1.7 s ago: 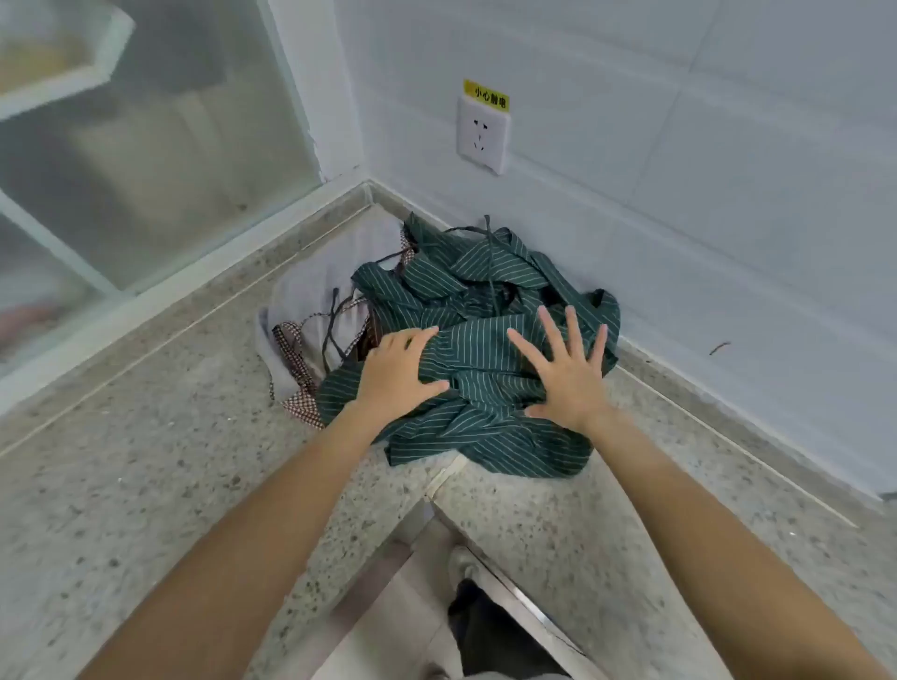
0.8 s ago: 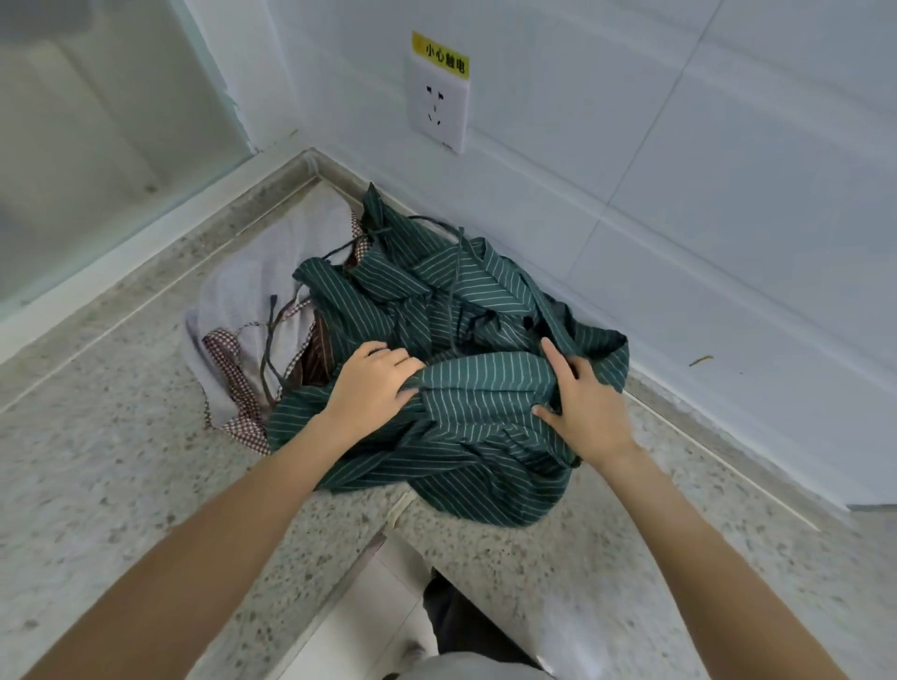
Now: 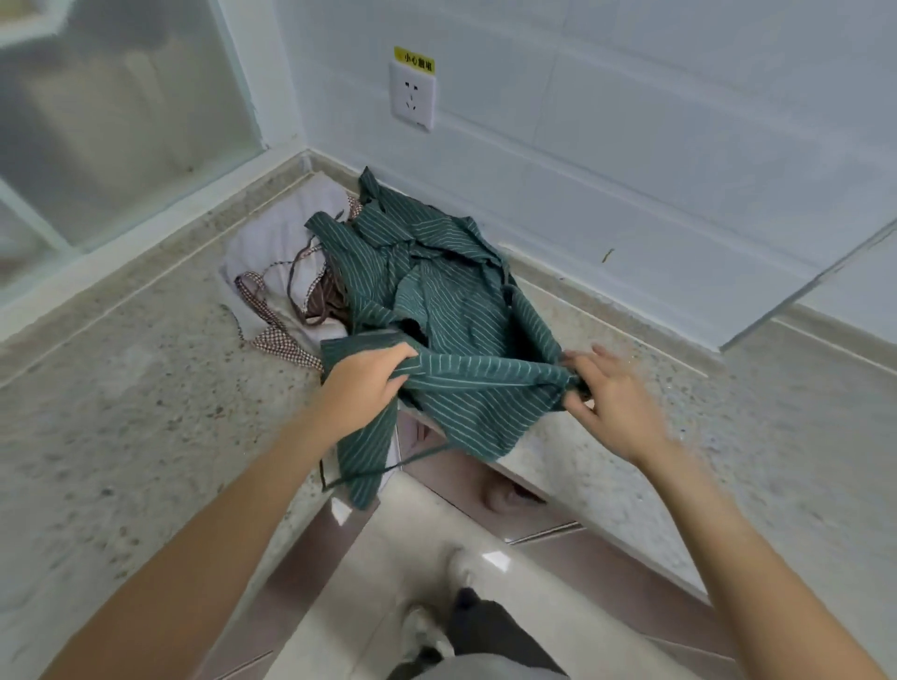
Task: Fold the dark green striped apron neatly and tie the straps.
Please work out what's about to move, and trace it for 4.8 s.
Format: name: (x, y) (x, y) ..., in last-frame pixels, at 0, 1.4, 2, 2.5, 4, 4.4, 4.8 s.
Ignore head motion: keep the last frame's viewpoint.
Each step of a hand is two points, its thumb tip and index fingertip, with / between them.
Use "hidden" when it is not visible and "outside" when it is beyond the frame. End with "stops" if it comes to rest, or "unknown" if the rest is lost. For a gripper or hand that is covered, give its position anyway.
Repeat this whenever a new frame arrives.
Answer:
dark green striped apron: (455, 376) outside outside outside outside outside outside
left hand: (404, 372)/(412, 359) outside outside outside outside outside outside
right hand: (565, 389)/(564, 379) outside/(383, 668) outside outside outside outside outside

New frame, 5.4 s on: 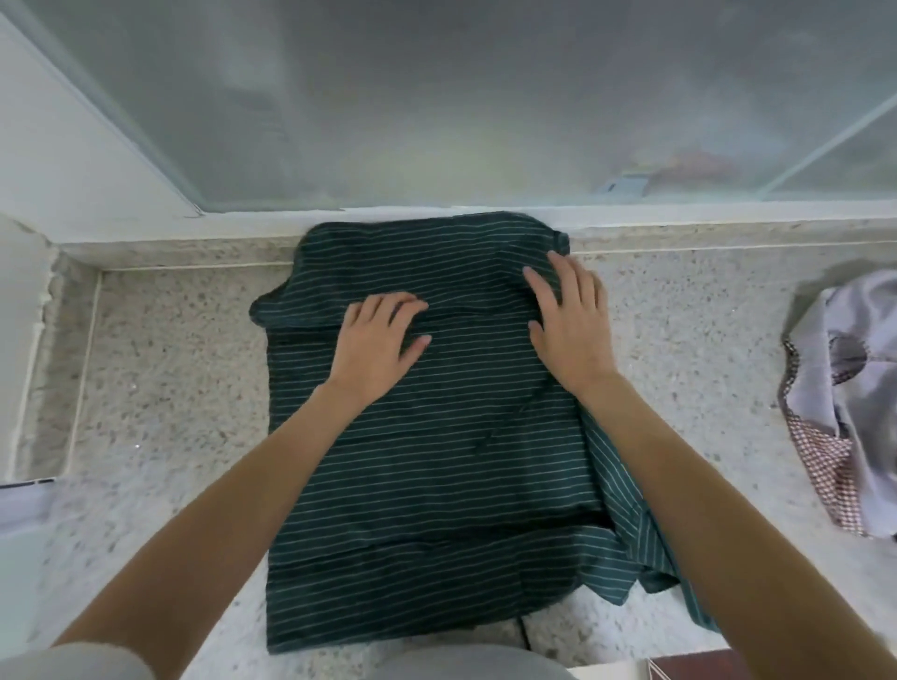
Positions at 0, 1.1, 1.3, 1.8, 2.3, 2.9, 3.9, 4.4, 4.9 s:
dark green striped apron: (442, 435) (445, 523) (483, 533) (498, 508) (476, 478) (471, 500) (448, 459) (461, 473) (446, 491)
left hand: (430, 335)/(420, 301) (549, 583)/(518, 505) (544, 594)/(514, 515) (640, 495)/(630, 434) (613, 541)/(615, 439) (601, 462)/(601, 432) (478, 338)/(455, 292) (492, 389)/(487, 361) (471, 677)/(461, 630)
right hand: (536, 323)/(536, 270) (627, 558)/(638, 562) (709, 481)/(692, 471) (759, 439)/(767, 401) (747, 564)/(735, 553) (669, 460)/(650, 424) (624, 263)/(615, 250) (621, 362)/(614, 346) (567, 668)/(562, 628)

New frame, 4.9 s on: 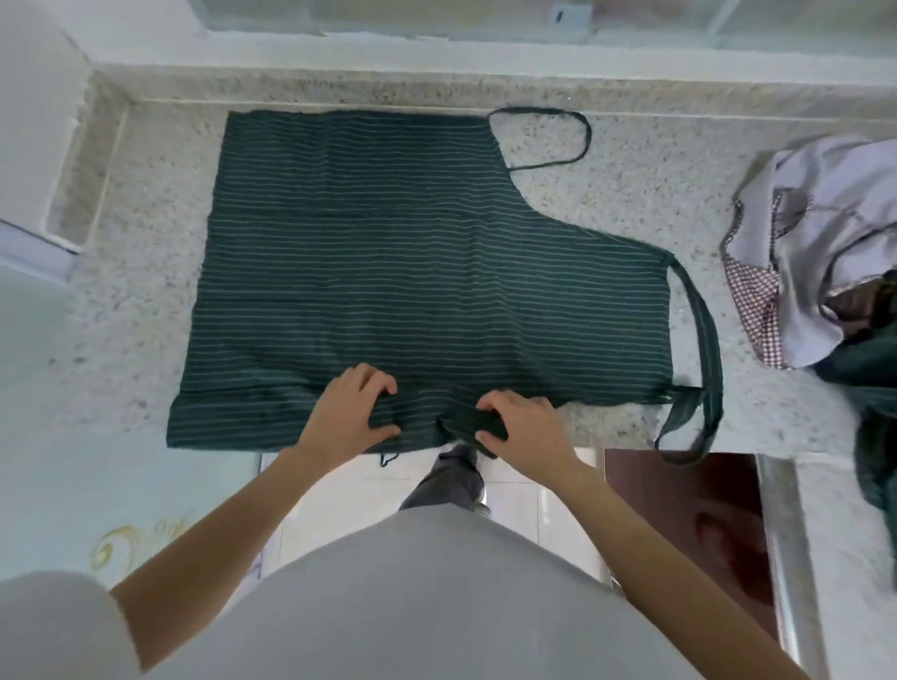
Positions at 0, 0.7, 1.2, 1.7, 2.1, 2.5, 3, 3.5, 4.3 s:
dark green striped apron: (392, 287) (388, 301) (387, 280) (388, 281) (403, 307) (403, 342) (402, 326) (390, 251) (381, 261)
left hand: (396, 434)/(390, 394) (358, 418)/(357, 410) (368, 370)/(354, 363) (424, 396)/(397, 373) (308, 441)/(324, 433) (214, 521)/(237, 505) (196, 357)/(205, 353) (219, 138)/(219, 144) (266, 156)/(268, 144)
right hand: (478, 431)/(479, 405) (513, 384)/(514, 383) (451, 396)/(463, 372) (472, 378)/(471, 379) (492, 428)/(481, 420) (526, 476)/(514, 464) (502, 325)/(502, 324) (482, 97)/(485, 103) (467, 135)/(479, 128)

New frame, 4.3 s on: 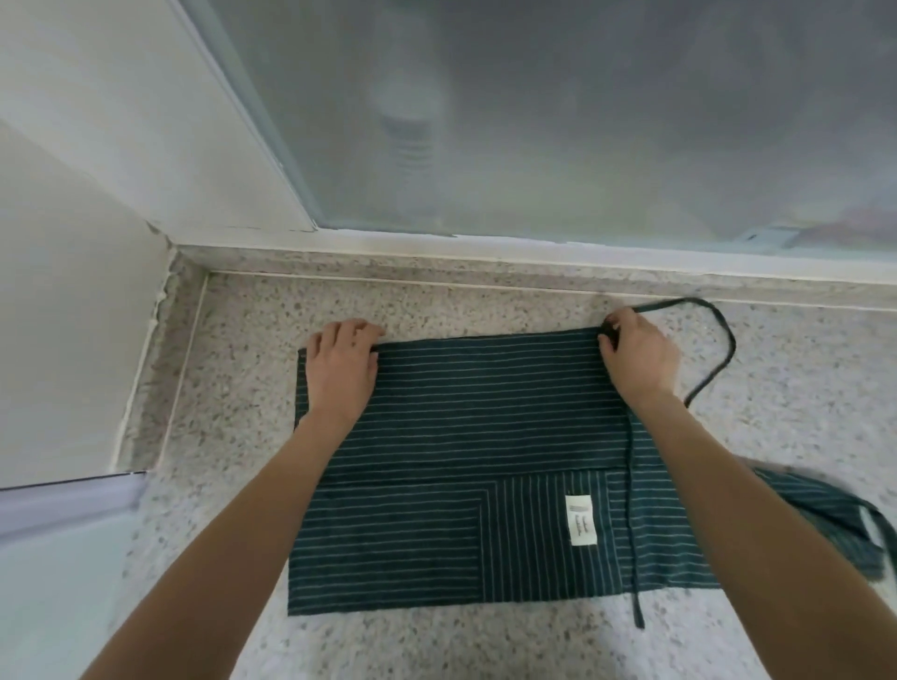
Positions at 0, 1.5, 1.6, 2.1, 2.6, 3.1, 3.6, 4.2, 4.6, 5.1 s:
dark green striped apron: (498, 477) (529, 533) (528, 535) (531, 533) (557, 542) (556, 519) (528, 510) (529, 559) (501, 495) (487, 447)
left hand: (369, 352)/(372, 338) (681, 542)/(684, 519) (683, 545)/(688, 537) (675, 539)/(674, 528) (701, 586)/(701, 542) (669, 583)/(687, 539) (442, 645)/(436, 568) (416, 621)/(414, 602) (402, 460)/(410, 439) (374, 400)/(381, 388)
right hand: (606, 334)/(617, 323) (786, 565)/(799, 547) (748, 632)/(772, 598) (811, 585)/(813, 584) (857, 615)/(837, 584) (769, 638)/(768, 578) (517, 649)/(513, 620) (554, 668)/(574, 623) (611, 458)/(616, 455) (565, 378)/(572, 372)

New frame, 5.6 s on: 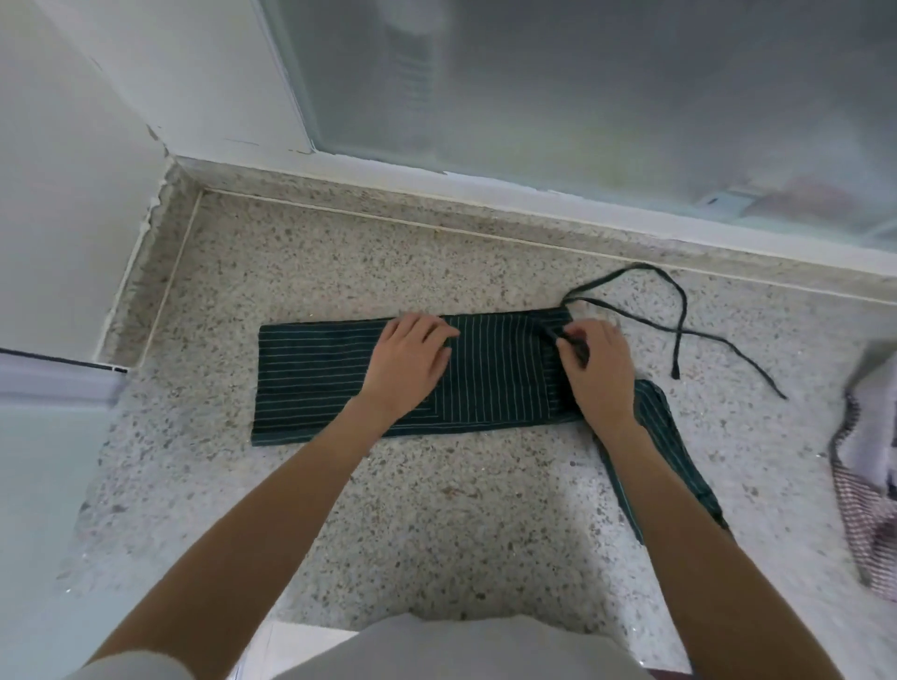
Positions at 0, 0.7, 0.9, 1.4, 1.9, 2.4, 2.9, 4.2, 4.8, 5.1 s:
dark green striped apron: (469, 376) (483, 398) (479, 392) (488, 389) (485, 382) (482, 378) (490, 374) (570, 402) (592, 418) (584, 414)
left hand: (445, 345)/(450, 331) (451, 422)/(472, 389) (487, 409)/(481, 378) (536, 385)/(533, 351) (522, 335)/(514, 333) (530, 337)/(525, 327) (351, 387)/(335, 356) (579, 411)/(575, 391) (499, 453)/(467, 380) (472, 452)/(447, 416)
right hand: (563, 341)/(569, 334) (750, 444)/(756, 441) (752, 404)/(743, 405) (726, 439)/(726, 410) (717, 432)/(727, 394) (709, 416)/(721, 386) (453, 415)/(443, 393) (618, 473)/(629, 430) (609, 423)/(642, 399) (607, 410)/(634, 371)

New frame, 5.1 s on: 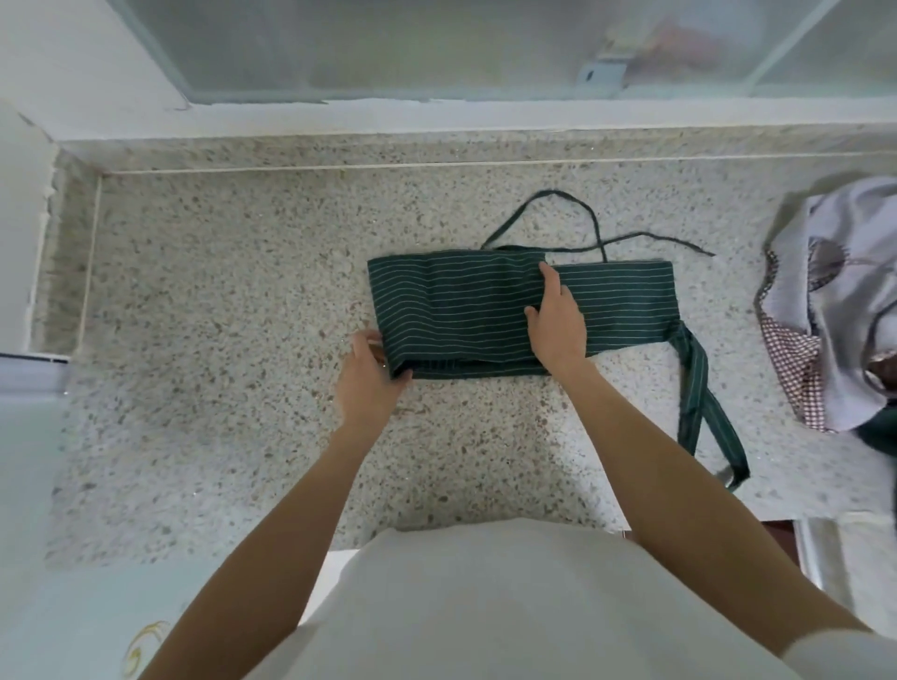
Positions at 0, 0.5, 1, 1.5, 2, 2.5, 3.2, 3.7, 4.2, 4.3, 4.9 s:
dark green striped apron: (507, 311) (559, 327) (581, 338) (588, 336) (597, 339) (571, 302) (553, 311) (540, 305) (543, 302) (542, 302) (544, 284)
left hand: (409, 369)/(379, 340) (442, 367)/(424, 331) (451, 367)/(470, 349) (474, 363)/(470, 328) (492, 329)/(504, 304) (443, 368)/(469, 344) (532, 299)/(532, 289) (530, 240)/(532, 235) (516, 353)/(512, 302) (502, 369)/(508, 301) (505, 259)/(483, 256)
right hand: (530, 304)/(548, 262) (635, 356)/(646, 327) (681, 375)/(687, 344) (706, 379)/(712, 348) (647, 368)/(654, 343) (597, 344)/(603, 308) (582, 362)/(589, 357) (580, 350)/(591, 351) (568, 381)/(577, 333) (574, 366)/(577, 333) (599, 273)/(600, 265)

